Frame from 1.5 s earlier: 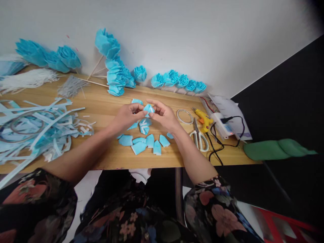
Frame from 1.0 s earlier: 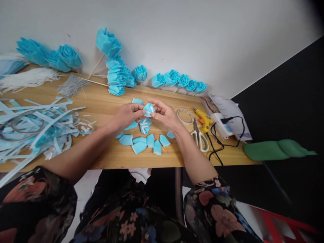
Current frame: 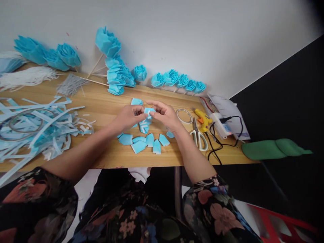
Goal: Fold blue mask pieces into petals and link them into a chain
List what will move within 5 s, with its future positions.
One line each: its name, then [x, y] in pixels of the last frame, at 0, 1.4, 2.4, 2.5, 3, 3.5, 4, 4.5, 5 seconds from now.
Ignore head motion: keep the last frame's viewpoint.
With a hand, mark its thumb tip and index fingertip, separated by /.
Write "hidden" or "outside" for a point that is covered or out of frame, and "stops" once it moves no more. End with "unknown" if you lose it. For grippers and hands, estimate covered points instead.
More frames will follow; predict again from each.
folded blue mask petal: [149, 112] [147, 106] [148, 106] [148, 106] [149, 106] [149, 103] [147, 105] [149, 107] [149, 104]
left hand: [149, 115]/[143, 119] [145, 107]/[140, 111] [147, 111]/[145, 111] [147, 111]/[145, 112] [146, 110]/[146, 112] [144, 106]/[143, 111] [147, 110]/[142, 112] [146, 111]/[143, 114] [143, 108]/[140, 113]
right hand: [148, 113]/[145, 103] [148, 111]/[150, 114] [148, 111]/[148, 115] [148, 111]/[149, 115] [148, 111]/[149, 114] [150, 109]/[148, 112] [148, 110]/[148, 113] [148, 113]/[151, 115] [150, 111]/[152, 113]

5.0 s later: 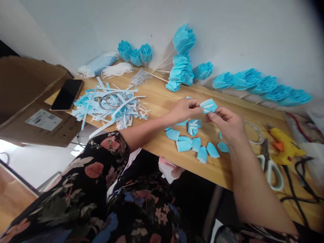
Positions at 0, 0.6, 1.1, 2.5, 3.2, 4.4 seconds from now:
folded blue mask petal: [208, 106] [209, 104] [208, 109] [208, 105] [204, 113] [204, 108]
left hand: [199, 108]/[196, 113] [205, 110]/[201, 112] [202, 113]/[200, 114] [170, 101]/[175, 84] [205, 110]/[198, 112] [201, 110]/[198, 111]

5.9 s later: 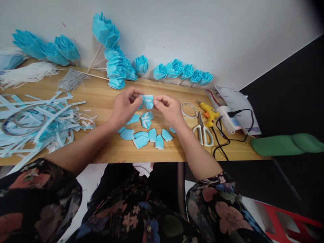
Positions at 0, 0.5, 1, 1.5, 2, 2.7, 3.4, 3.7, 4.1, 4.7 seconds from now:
left hand: [142, 98]/[144, 97] [144, 101]/[142, 104] [147, 104]/[146, 106] [149, 104]/[146, 106] [147, 102]/[144, 105] [147, 100]/[143, 105] [142, 93]/[141, 102] [147, 104]/[146, 107] [145, 103]/[146, 104] [140, 98]/[141, 99]
right hand: [153, 101]/[151, 103] [157, 98]/[155, 96] [149, 104]/[149, 107] [150, 105]/[149, 108] [152, 103]/[149, 106] [151, 104]/[153, 108] [153, 101]/[152, 104] [152, 102]/[151, 105] [151, 104]/[149, 107] [154, 102]/[152, 104]

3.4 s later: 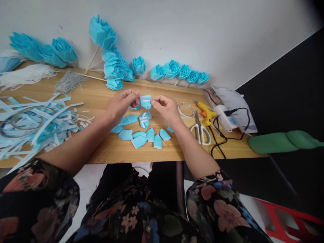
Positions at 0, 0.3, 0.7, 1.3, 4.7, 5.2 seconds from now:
folded blue mask petal: [146, 102] [147, 101] [146, 101] [146, 101] [151, 96] [151, 97]
left hand: [139, 94]/[138, 102] [145, 104]/[144, 107] [143, 104]/[143, 104] [138, 98]/[139, 100] unknown
right hand: [150, 101]/[150, 104] [149, 103]/[148, 105] [148, 104]/[147, 107] [151, 102]/[149, 104] [154, 95]/[152, 97] [154, 95]/[153, 98]

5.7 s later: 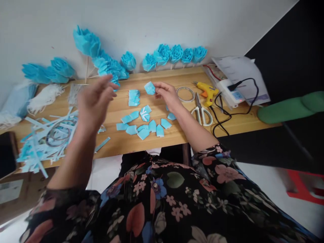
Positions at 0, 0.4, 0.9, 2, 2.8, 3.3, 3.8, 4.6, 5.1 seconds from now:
folded blue mask petal: [150, 88] [149, 90] [150, 90] [147, 95] [137, 95] [140, 96] [140, 94] [139, 96] [141, 96]
chain of linked blue petals: [134, 98] [134, 98] [134, 98] [144, 99] [135, 90] [138, 91] [137, 89] [137, 91] [138, 92]
left hand: [116, 91]/[117, 84] [126, 94]/[126, 99] [129, 92]/[128, 94] [143, 96]/[141, 105] [133, 89]/[133, 96] [136, 91]/[136, 96] [135, 91]/[137, 99] [136, 90]/[135, 99] [138, 93]/[138, 101]
right hand: [154, 89]/[150, 86] [153, 88]/[150, 84] [152, 88]/[152, 87] [151, 93]/[149, 91] [144, 100]/[144, 96] [144, 99]/[146, 95] [146, 98]/[148, 94] [144, 101]/[145, 96] [146, 99]/[146, 95]

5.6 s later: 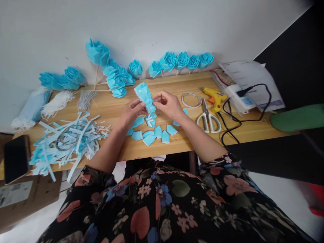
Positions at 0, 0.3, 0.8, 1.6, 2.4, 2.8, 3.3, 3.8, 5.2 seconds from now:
chain of linked blue petals: [145, 97] [145, 97] [149, 96] [148, 97] [148, 100] [151, 103] [146, 98] [148, 98] [149, 99]
left hand: [146, 103]/[147, 104] [149, 107]/[146, 101] [152, 109]/[149, 103] [149, 109]/[147, 100] [147, 106]/[145, 100] [151, 108]/[147, 101] [146, 103]/[143, 97] [149, 108]/[146, 97] [150, 109]/[147, 99]
right hand: [153, 104]/[153, 100] [153, 100]/[153, 99] [149, 108]/[148, 94] [150, 107]/[147, 94] [149, 108]/[146, 97] [150, 107]/[148, 100] [151, 106]/[147, 93] [152, 105]/[149, 94] unknown

